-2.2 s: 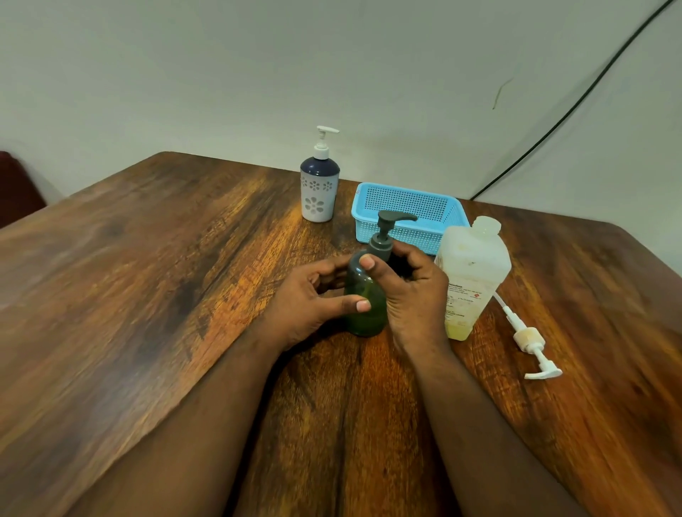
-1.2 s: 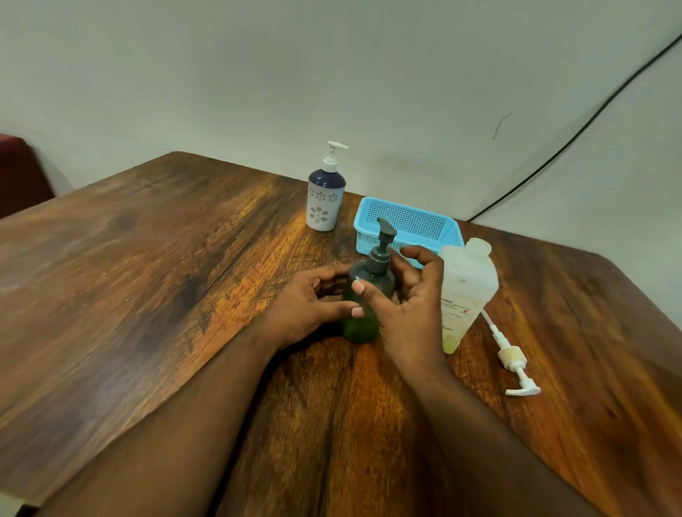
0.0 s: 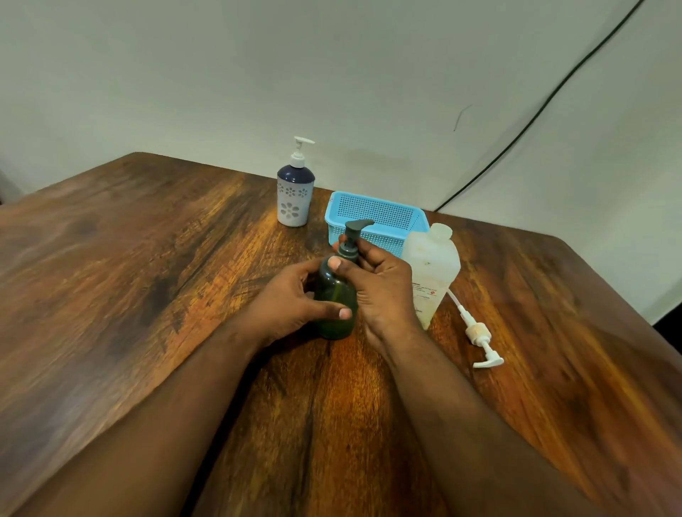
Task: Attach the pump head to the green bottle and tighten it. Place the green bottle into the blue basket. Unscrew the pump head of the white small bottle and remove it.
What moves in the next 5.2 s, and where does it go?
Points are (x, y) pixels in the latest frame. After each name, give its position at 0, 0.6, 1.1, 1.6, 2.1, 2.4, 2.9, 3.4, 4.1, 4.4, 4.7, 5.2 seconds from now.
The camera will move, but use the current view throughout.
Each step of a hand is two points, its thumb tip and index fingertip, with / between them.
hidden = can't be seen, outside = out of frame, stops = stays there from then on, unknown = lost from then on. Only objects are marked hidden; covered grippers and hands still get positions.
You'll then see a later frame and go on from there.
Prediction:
green bottle: (336, 300) (344, 283) (422, 164) (408, 213) stops
dark pump head: (352, 237) (354, 215) (442, 100) (423, 176) (418, 182) stops
small white bottle with navy top: (294, 196) (294, 196) (294, 196) (294, 196) (294, 196) (294, 196) (294, 196) (294, 197) (322, 301) (326, 304) (328, 306) (328, 310)
white pump head: (299, 151) (299, 151) (299, 151) (299, 151) (299, 151) (299, 151) (299, 151) (299, 162) (320, 247) (336, 242) (341, 243) (342, 250)
left hand: (345, 315)/(347, 271) (320, 345)/(328, 289) (352, 312)/(365, 267) (351, 307)/(363, 261) (355, 308)/(364, 264) (300, 270)/(303, 229) (264, 273)/(261, 244) (262, 272)/(268, 231) (339, 319)/(315, 247) (343, 320)/(321, 249) (337, 325)/(314, 263) (331, 331)/(320, 265)
right hand: (332, 263)/(342, 236) (334, 239)/(346, 218) (419, 127)/(427, 115) (405, 191)/(411, 189) (417, 177)/(441, 174) (377, 137)/(394, 134) (282, 173)/(285, 123) (301, 157)/(295, 149) (312, 243)/(310, 213) (320, 257)/(337, 228) (327, 257)/(340, 236) (331, 271)/(359, 238)

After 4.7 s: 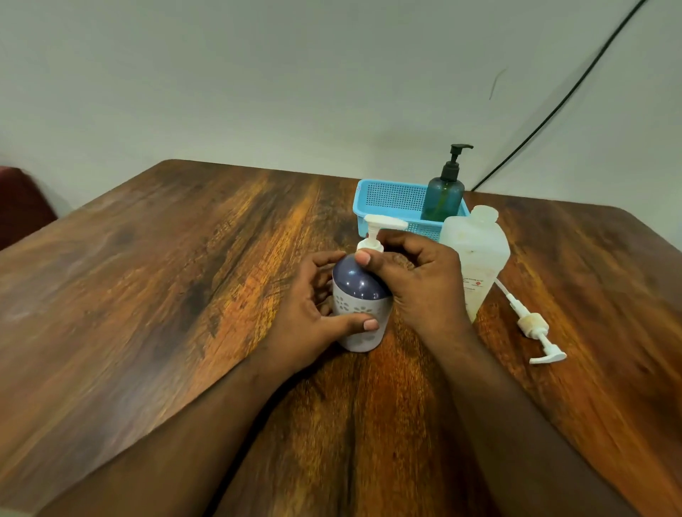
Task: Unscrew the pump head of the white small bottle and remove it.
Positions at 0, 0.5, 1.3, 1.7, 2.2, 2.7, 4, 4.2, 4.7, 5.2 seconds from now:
white pump head: (372, 237) (374, 244) (369, 245) (369, 242) (371, 246) (379, 231) (519, 227) (422, 340) (406, 353) (406, 353)
large translucent white bottle: (475, 259) (475, 259) (475, 259) (475, 259) (475, 259) (475, 259) (475, 259) (475, 259) (475, 259) (467, 276)
left hand: (374, 324)/(345, 258) (368, 330)/(351, 261) (359, 319)/(352, 253) (358, 319)/(352, 250) (359, 319)/(353, 251) (359, 320)/(353, 251) (361, 320)/(351, 250) (362, 320)/(352, 251) (368, 318)/(354, 265) (365, 302)/(359, 264)
right hand: (358, 253)/(371, 228) (363, 268)/(391, 229) (387, 257)/(397, 233) (387, 257)/(397, 226) (396, 254)/(401, 223) (377, 250)/(399, 214) (516, 248)/(534, 208) (433, 356)/(416, 330) (451, 351)/(431, 327) (459, 311)/(505, 253)

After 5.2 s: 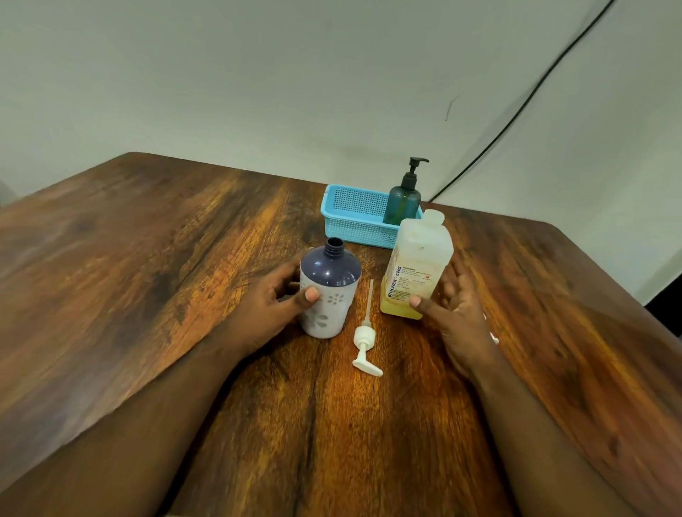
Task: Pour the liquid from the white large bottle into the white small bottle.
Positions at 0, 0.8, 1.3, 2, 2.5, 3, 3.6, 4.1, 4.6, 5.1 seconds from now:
large translucent white bottle: (417, 268) (420, 263) (415, 259) (410, 249) (405, 243) (404, 234) stops
left hand: (328, 286)/(324, 256) (329, 307)/(323, 248) stops
right hand: (411, 302)/(451, 252) (413, 291)/(447, 246) (429, 285)/(429, 232) (430, 270)/(415, 216) (425, 264)/(405, 208) (431, 257)/(416, 194) (426, 257)/(407, 203) (430, 250)/(406, 200) stops

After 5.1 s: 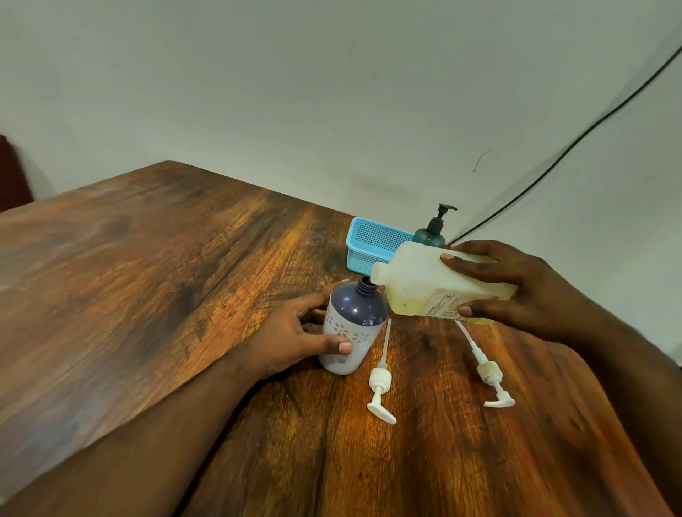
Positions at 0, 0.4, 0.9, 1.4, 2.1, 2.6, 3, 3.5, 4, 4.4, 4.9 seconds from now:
left hand: (349, 348)/(349, 285) (351, 348)/(350, 284) (348, 347)/(350, 285) (351, 350)/(352, 287) (338, 309)/(351, 288) stops

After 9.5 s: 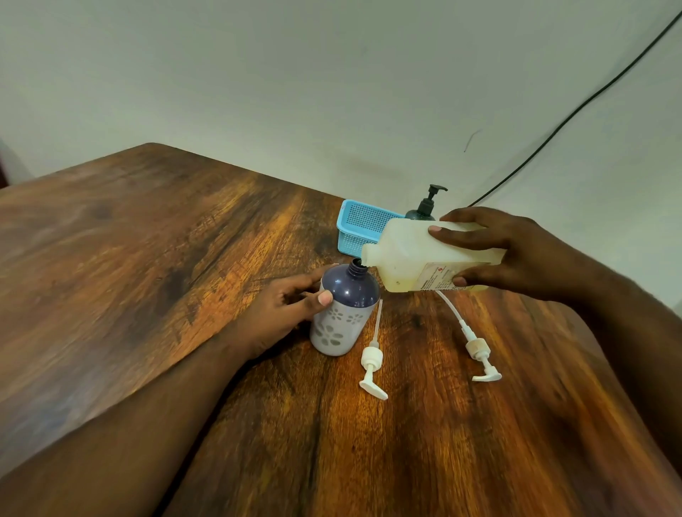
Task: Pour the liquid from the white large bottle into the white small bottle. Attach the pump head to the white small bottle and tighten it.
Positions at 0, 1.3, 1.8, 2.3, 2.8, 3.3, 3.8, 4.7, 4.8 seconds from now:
white pump head: (372, 359) (372, 359) (372, 359) (372, 359) (371, 366) (400, 313) (436, 253) (362, 257) (362, 258)
large translucent white bottle: (430, 256) (430, 261) (426, 294) (438, 298) (449, 288) stops
left hand: (330, 292)/(345, 268) (330, 292)/(344, 270) (332, 293)/(343, 268) (331, 293)/(342, 274) (333, 314)/(342, 280) (341, 323)/(343, 275) (336, 321)/(342, 273) (342, 322)/(343, 278) (342, 318)/(343, 275)
right hand: (454, 273)/(429, 221) (448, 287)/(431, 231) (425, 321)/(445, 272) (423, 328)/(456, 288) (379, 370)/(360, 341) (403, 329)/(403, 293) (428, 266)/(451, 227) (353, 271)/(358, 244) (349, 274)/(358, 247)

